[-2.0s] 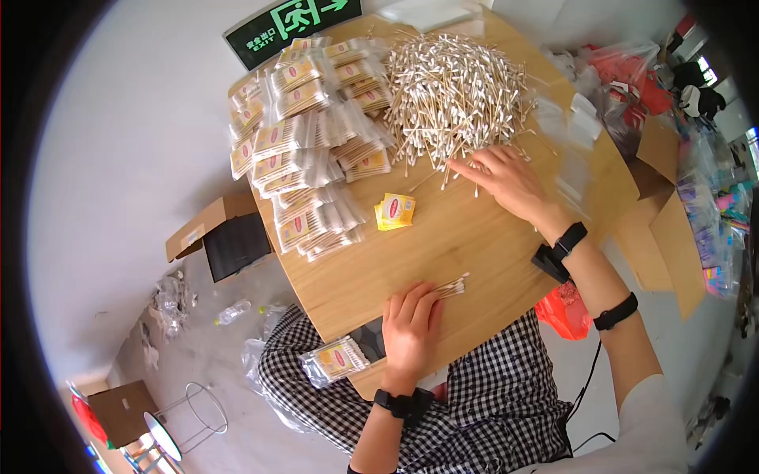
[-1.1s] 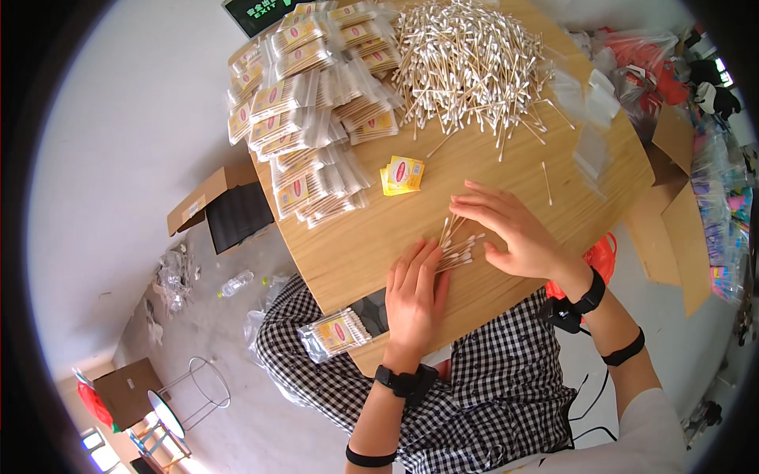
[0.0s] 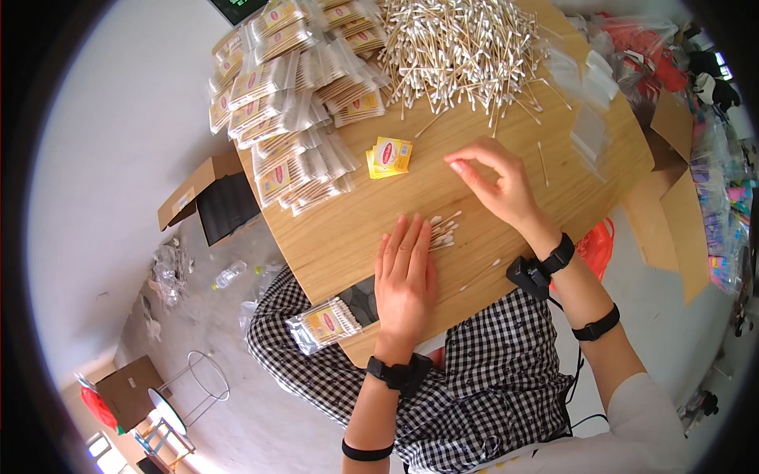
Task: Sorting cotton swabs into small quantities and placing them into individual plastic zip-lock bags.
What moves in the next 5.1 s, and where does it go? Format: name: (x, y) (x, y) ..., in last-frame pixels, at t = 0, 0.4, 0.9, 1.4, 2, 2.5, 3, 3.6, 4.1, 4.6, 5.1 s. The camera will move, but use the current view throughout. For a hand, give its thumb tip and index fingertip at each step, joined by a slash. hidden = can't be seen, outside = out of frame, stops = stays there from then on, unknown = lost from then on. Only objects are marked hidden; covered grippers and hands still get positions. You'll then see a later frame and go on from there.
bunch of cotton swabs: (436, 233) (437, 233) (424, 240) (420, 242) (447, 254) (438, 242) (436, 251) (444, 246) (447, 255) (445, 256) (440, 257)
left hand: (423, 254)/(425, 225) (424, 255)/(427, 229) (464, 287)/(462, 283) (433, 274)/(395, 240) (488, 278)/(431, 233) (464, 262)/(415, 216) (457, 269)/(408, 222) (470, 265)/(420, 220) (441, 276)/(378, 239) (399, 286)/(363, 240) (408, 281)/(370, 231)
right hand: (452, 170)/(451, 164) (517, 80)/(504, 74) (538, 259)/(535, 258) (447, 229)/(449, 219) (477, 208)/(478, 195) (461, 217)/(456, 205) (448, 227)/(441, 212) (458, 218)/(454, 209) (504, 221)/(489, 193) (494, 222)/(464, 188) unknown

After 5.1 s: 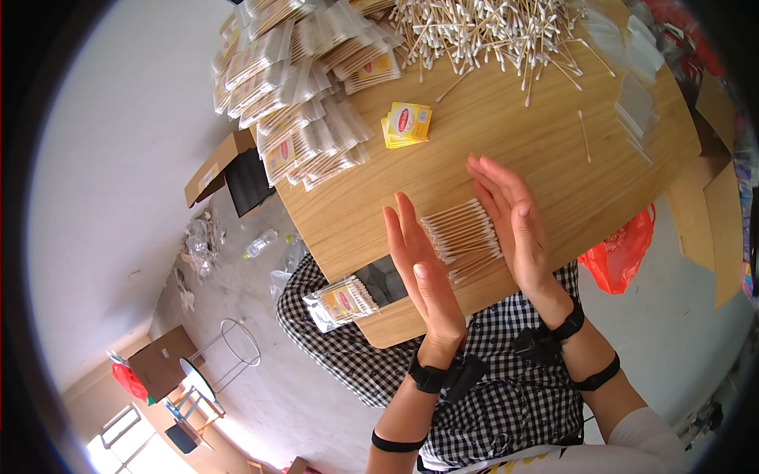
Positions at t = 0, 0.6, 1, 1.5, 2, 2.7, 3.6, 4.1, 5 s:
left hand: (420, 268)/(386, 206) (522, 281)/(459, 228) (451, 272)/(447, 266) (456, 267)/(452, 263) (466, 290)/(465, 285) (457, 305)/(454, 302) (436, 280)/(384, 231) (417, 263)/(393, 197) (396, 302)/(338, 251)

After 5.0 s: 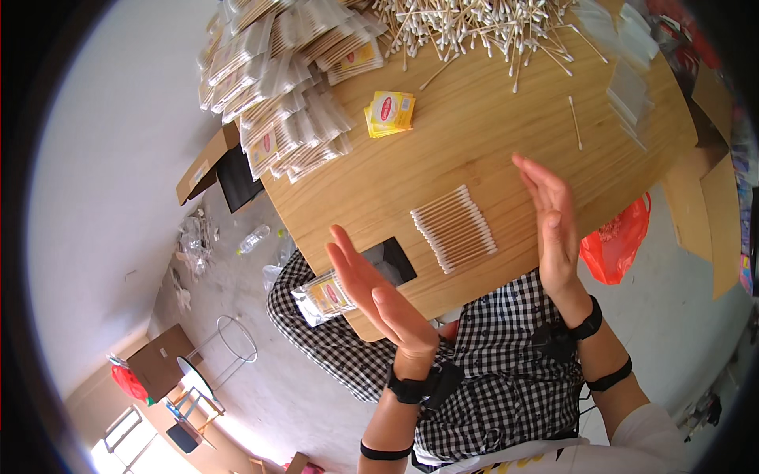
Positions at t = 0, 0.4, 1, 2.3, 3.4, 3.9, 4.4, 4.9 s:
left hand: (379, 293)/(323, 243) (508, 262)/(443, 198) (503, 252)/(443, 196) (507, 269)/(445, 206) unknown
right hand: (564, 220)/(532, 160) (509, 239)/(511, 234) (498, 243)/(499, 244) (507, 229)/(504, 243) (510, 223)/(504, 237) (506, 233)/(506, 246) (511, 224)/(499, 235) (514, 223)/(495, 223)

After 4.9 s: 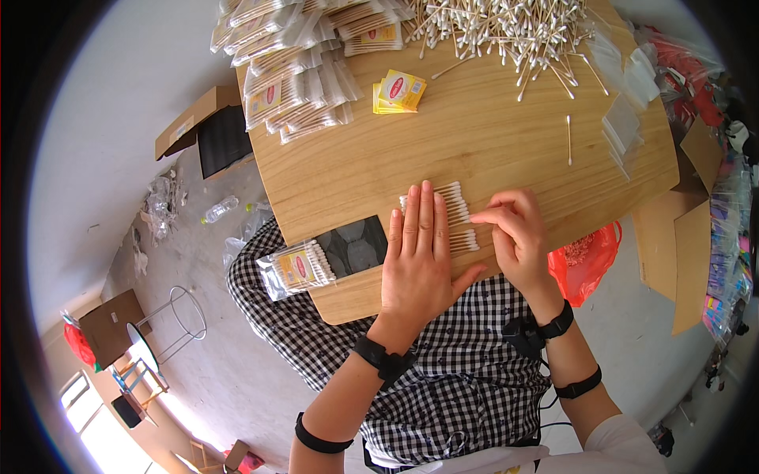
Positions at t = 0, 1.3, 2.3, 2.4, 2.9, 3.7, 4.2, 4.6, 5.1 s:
bunch of cotton swabs: (444, 220) (447, 234) (438, 238) (438, 238) (442, 245) (437, 249) (368, 245) (353, 256) hidden
clear zip bag with yellow label: (295, 269) (295, 269) (295, 269) (295, 269) (295, 269) (295, 269) (329, 260) (331, 262) (313, 266)
right hand: (496, 224)/(478, 220) (490, 219)/(469, 203) (503, 177)/(506, 152) (505, 186)/(503, 157) (478, 221)/(470, 176) (434, 216)/(420, 168) (365, 212)/(341, 171) (347, 221)/(322, 180) (291, 242)/(283, 197)

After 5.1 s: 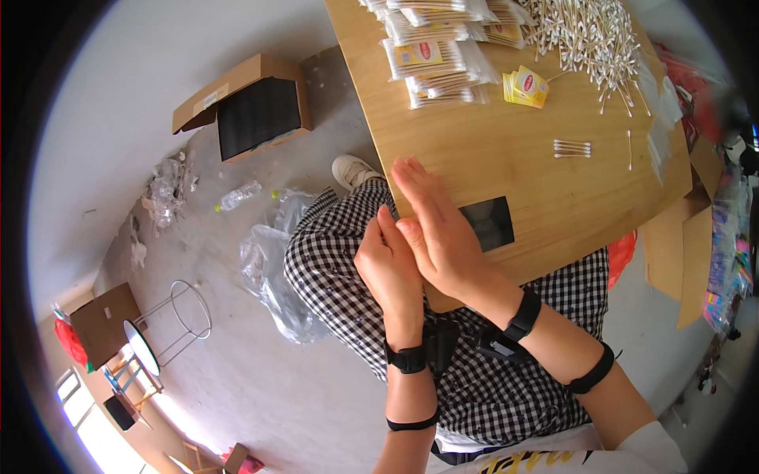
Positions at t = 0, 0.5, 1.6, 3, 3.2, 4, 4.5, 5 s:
small bunch of cotton swabs: (573, 148) (567, 151) (558, 193) (541, 196) (531, 198) (546, 199) (551, 201) (540, 196)
left hand: (386, 209)/(398, 234) (347, 246)/(329, 233) (541, 200)/(547, 188) (479, 210)/(489, 197) (488, 197)/(499, 185) (523, 221)/(534, 197) (546, 238)/(526, 182) (565, 238)/(529, 177)
right hand: (399, 221)/(398, 168) (564, 172)/(572, 135) (611, 110)/(615, 102) (556, 205)/(555, 192) (549, 211)/(548, 196) (565, 97)/(560, 93) (564, 196)/(563, 185) (583, 187)/(582, 168)

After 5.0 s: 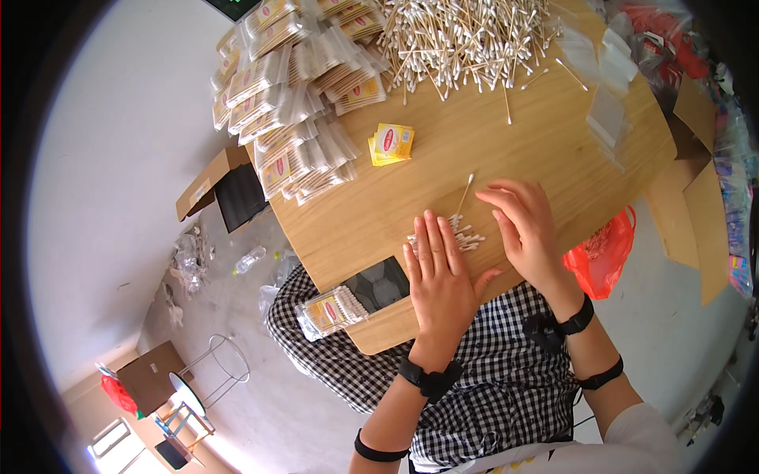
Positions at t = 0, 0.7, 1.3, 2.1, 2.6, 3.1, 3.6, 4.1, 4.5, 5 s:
small bunch of cotton swabs: (452, 236) (444, 256) (446, 217) (447, 234) (441, 236) (440, 234) (440, 234) (443, 241) (442, 238) (439, 236)
left hand: (498, 266)/(437, 220) (499, 292)/(439, 242) (489, 245)/(426, 192) (491, 270)/(432, 217) (445, 268)/(434, 251) (441, 260)/(434, 255) (437, 275)/(432, 269) (455, 290)/(456, 288) (442, 277)/(439, 263) (448, 272)/(445, 263)
right hand: (498, 213)/(486, 196) (455, 234)/(445, 230) (497, 225)/(489, 209) (483, 221)/(476, 207) (472, 252)/(477, 230) (471, 247)/(475, 224) (483, 250)/(488, 213) (502, 258)/(499, 225) (484, 271)/(476, 253) (472, 274)/(480, 273)

